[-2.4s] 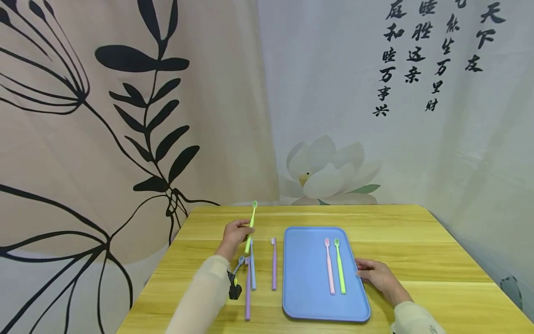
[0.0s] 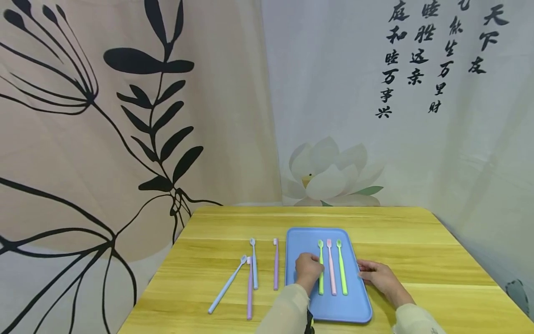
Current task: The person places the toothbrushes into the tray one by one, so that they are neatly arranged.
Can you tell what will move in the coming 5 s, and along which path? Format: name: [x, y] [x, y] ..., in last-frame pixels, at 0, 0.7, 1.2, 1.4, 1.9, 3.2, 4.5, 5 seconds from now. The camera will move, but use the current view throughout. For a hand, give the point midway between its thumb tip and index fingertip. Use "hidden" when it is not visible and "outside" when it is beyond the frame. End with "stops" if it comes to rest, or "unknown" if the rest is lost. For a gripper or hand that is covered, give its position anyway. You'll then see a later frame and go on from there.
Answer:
light blue toothbrush: [227, 286] [227, 286] [227, 286] [227, 286] [227, 286] [244, 260] [314, 264] [316, 269]
left hand: [316, 264] [303, 249] [258, 241] [244, 250] [229, 272] [240, 256] [310, 261] [311, 265]

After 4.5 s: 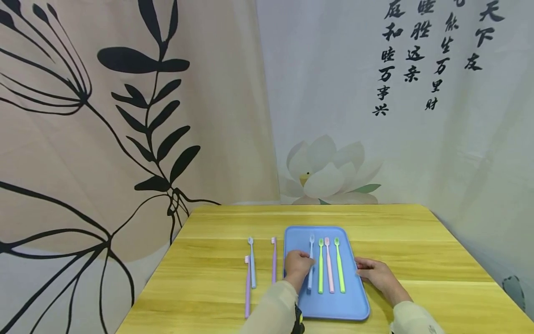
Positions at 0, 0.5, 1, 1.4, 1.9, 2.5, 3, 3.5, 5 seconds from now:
purple toothbrush: [248, 288] [248, 288] [248, 288] [248, 288] [248, 288] [243, 284] [240, 282] [231, 271] [304, 266]
left hand: [307, 259] [308, 263] [305, 259] [280, 248] [248, 264] [241, 275] [239, 278] [231, 267] [301, 261]

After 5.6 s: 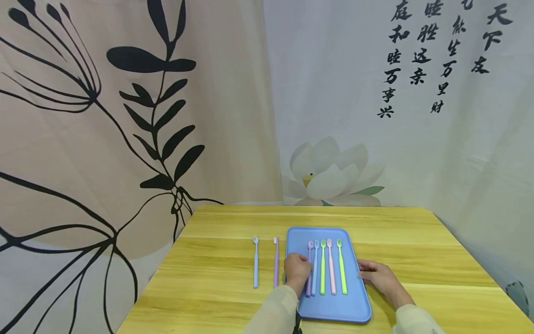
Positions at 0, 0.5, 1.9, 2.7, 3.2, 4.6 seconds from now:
light blue toothbrush: [256, 263] [256, 263] [256, 262] [258, 253] [281, 253] [303, 263]
left hand: [304, 263] [301, 259] [253, 260] [256, 252] [278, 250] [297, 264]

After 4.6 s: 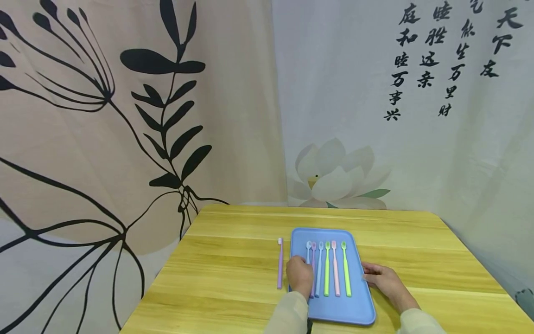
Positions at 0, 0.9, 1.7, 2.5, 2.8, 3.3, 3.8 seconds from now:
purple toothbrush: [280, 263] [280, 262] [279, 261] [283, 253] [293, 257] [299, 264] [298, 266]
left hand: [301, 264] [277, 255] [275, 262] [279, 255] [289, 258] [294, 264] [294, 266]

